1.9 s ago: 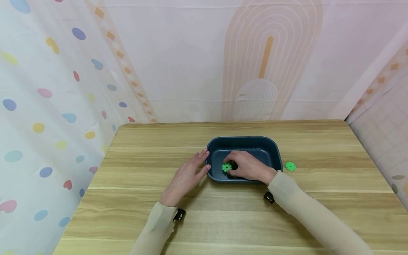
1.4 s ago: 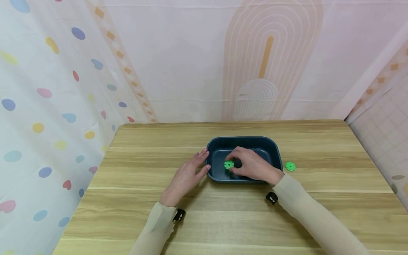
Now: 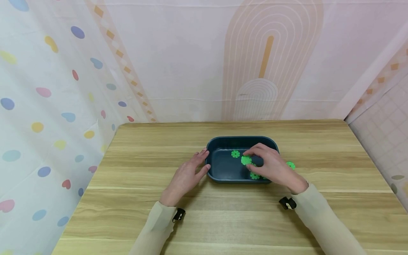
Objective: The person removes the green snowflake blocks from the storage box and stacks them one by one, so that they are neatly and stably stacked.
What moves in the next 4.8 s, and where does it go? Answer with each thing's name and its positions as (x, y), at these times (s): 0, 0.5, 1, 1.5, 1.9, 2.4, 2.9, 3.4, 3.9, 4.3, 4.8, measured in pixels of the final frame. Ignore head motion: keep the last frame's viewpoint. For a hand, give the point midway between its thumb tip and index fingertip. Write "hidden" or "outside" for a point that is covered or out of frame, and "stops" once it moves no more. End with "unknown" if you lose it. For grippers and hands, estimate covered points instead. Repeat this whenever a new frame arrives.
green snowflake block: (246, 160) (258, 160) (270, 160) (281, 159) (288, 160) (292, 162) (291, 163) stops
right hand: (235, 161) (247, 160) (259, 160) (270, 160) (276, 160) (280, 162) (280, 162) stops

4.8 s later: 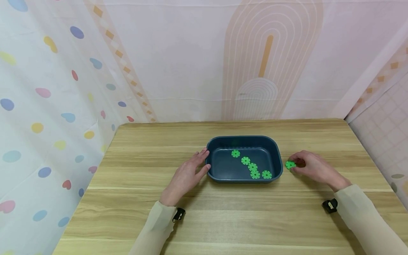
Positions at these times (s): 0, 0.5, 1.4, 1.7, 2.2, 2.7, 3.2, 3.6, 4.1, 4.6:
right hand: (279, 165) (279, 165) (280, 165) (278, 162) (262, 159) (247, 159) (240, 158) (237, 158) (234, 159) (231, 161)

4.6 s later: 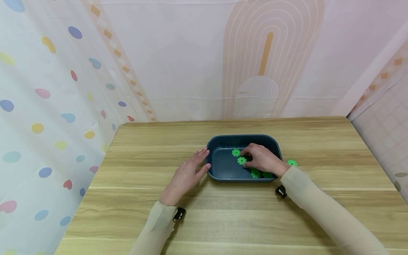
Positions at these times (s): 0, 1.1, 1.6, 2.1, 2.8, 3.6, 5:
green snowflake block: (242, 161) (242, 162) (242, 157) (243, 155) (250, 155) (261, 156) (283, 156)
right hand: (232, 160) (231, 162) (231, 158) (233, 156) (240, 156) (250, 156) (272, 156)

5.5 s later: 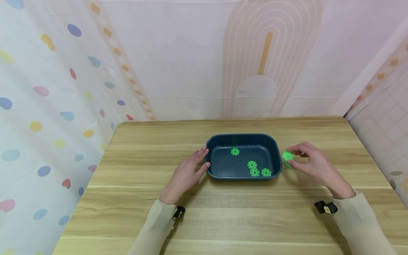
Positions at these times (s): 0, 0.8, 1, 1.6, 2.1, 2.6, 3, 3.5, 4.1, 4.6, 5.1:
right hand: (276, 156) (282, 158) (283, 159) (280, 160) (280, 162) (279, 163) (278, 163) (278, 163) (278, 161) (276, 152) (257, 150)

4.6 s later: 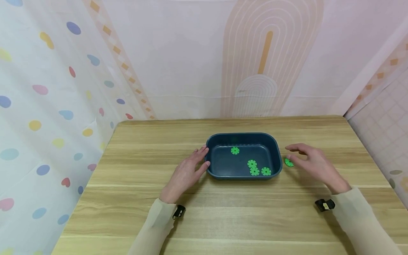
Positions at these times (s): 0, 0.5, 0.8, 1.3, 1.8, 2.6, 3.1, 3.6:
right hand: (276, 151) (257, 149) (243, 151) (231, 153) (226, 155) stops

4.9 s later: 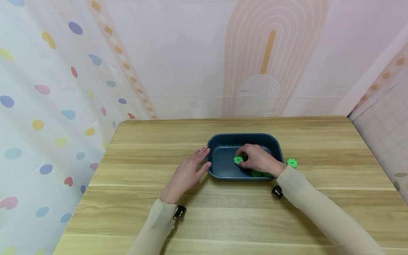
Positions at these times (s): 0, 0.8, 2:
green snowflake block: hidden (241, 153) (251, 150)

